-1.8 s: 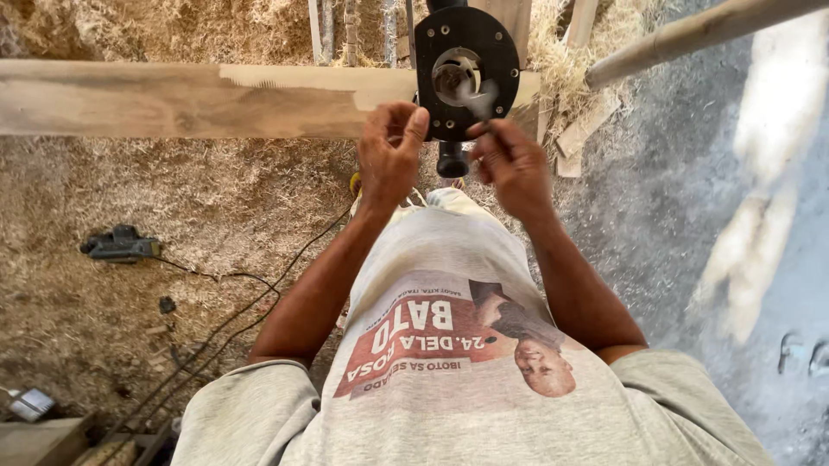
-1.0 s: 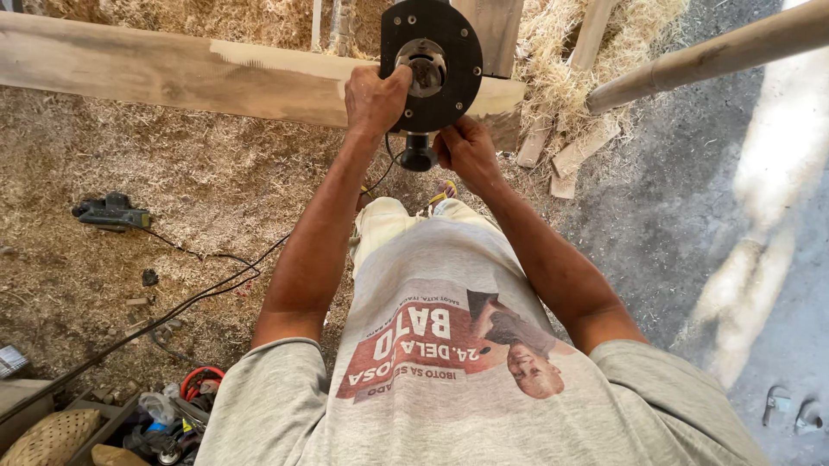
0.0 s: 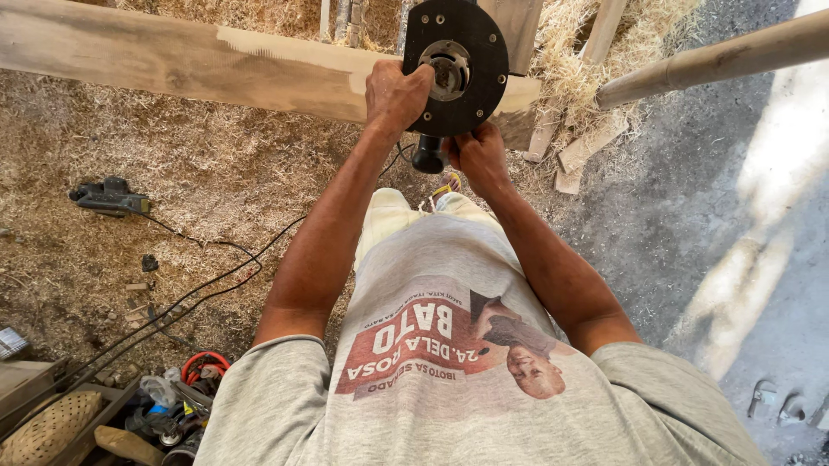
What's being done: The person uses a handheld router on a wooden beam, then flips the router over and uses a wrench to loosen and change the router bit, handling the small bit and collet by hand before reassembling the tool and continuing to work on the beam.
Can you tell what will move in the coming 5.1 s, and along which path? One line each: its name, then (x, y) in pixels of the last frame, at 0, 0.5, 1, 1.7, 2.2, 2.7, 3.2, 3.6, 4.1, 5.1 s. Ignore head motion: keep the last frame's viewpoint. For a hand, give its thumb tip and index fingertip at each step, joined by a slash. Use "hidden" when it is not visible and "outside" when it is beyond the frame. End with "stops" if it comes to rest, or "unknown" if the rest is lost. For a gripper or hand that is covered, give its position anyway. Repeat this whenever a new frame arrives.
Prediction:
black plunge router: (453, 71) (450, 74) (447, 76) (456, 83) (457, 87) (465, 83) (474, 77) (476, 81) (480, 74) (501, 64)
small metal wrench: hidden (487, 134) (476, 132) hidden hidden hidden (534, 47) (528, 101) hidden hidden
router bit with collet: (443, 75) (443, 75) (443, 75) (443, 75) (443, 75) (443, 75) (469, 64) (471, 71) (478, 65) (497, 60)
left hand: (423, 72)/(419, 88) (420, 74)/(414, 89) (418, 75)/(406, 87) (431, 78)/(418, 83) (431, 83)/(422, 88) (436, 77)/(425, 82) (451, 77)/(451, 72) (447, 74)/(450, 71) (455, 70)/(460, 60) (494, 11)/(477, 41)
right hand: (456, 121)/(448, 138) (521, 68)/(473, 117) (471, 73)/(473, 115) (484, 103)/(481, 114) (491, 75)/(497, 78) (493, 56)/(500, 65) (533, 38)/(544, 54) (517, 95)/(513, 107) (513, 75)/(530, 75) (504, 69)/(504, 57)

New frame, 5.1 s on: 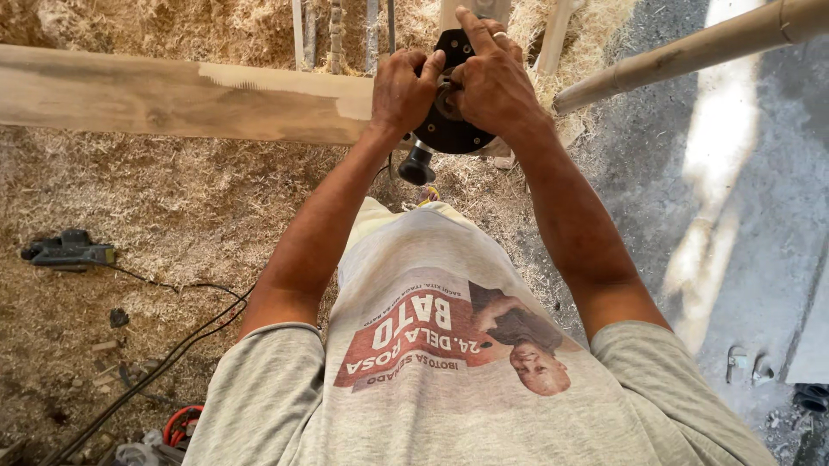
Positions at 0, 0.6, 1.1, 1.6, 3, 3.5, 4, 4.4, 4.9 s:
right hand: (456, 99)/(455, 89) (456, 101)/(454, 96) (453, 97)/(460, 97) (445, 96)/(446, 82) (450, 103)/(450, 89) (447, 95)/(441, 93) (442, 105)/(432, 98) (451, 97)/(437, 91) (445, 90)/(435, 92)

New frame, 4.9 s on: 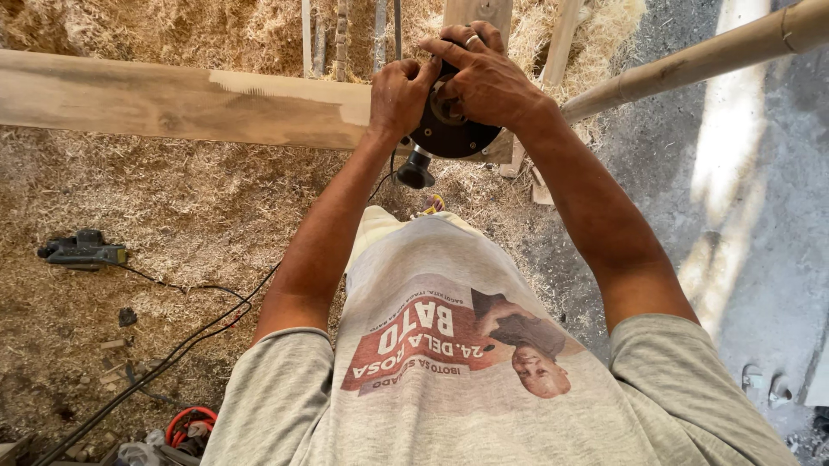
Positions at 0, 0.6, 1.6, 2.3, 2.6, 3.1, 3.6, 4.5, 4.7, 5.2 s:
left hand: (436, 56)/(430, 89) (439, 60)/(434, 86) (435, 58)/(428, 92) (432, 76)/(437, 69) (440, 63)/(438, 86) (448, 76)/(433, 97) (448, 70)/(430, 95) (447, 68)/(439, 93) (452, 64)/(449, 98) (451, 67)/(449, 83)
right hand: (453, 101)/(443, 103) (456, 110)/(442, 102) (451, 105)/(448, 99) (451, 109)/(453, 93) (448, 109)/(447, 94) (451, 125)/(449, 107) (444, 119)/(437, 107) (444, 115)/(440, 107) (449, 118)/(445, 103) (450, 111)/(443, 112)

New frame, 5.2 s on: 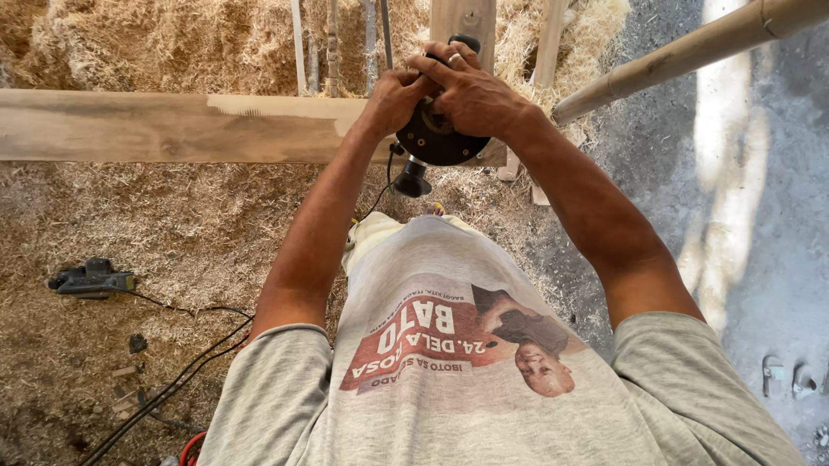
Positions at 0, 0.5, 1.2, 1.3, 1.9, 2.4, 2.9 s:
router bit with collet: hidden (444, 111) (452, 97) (454, 95) (482, 99) (489, 106) (491, 105)
left hand: (439, 74)/(438, 90) (438, 68)/(436, 101) (430, 81)/(416, 103) (422, 74)/(413, 80) (451, 101)/(464, 91) (454, 104)/(462, 98) (459, 102)/(468, 90)
right hand: (441, 117)/(434, 118) (446, 112)/(443, 110) (458, 110)/(459, 87) (460, 108)/(461, 85) (484, 112)/(489, 86) (493, 121)/(498, 92) (491, 117)/(500, 92)

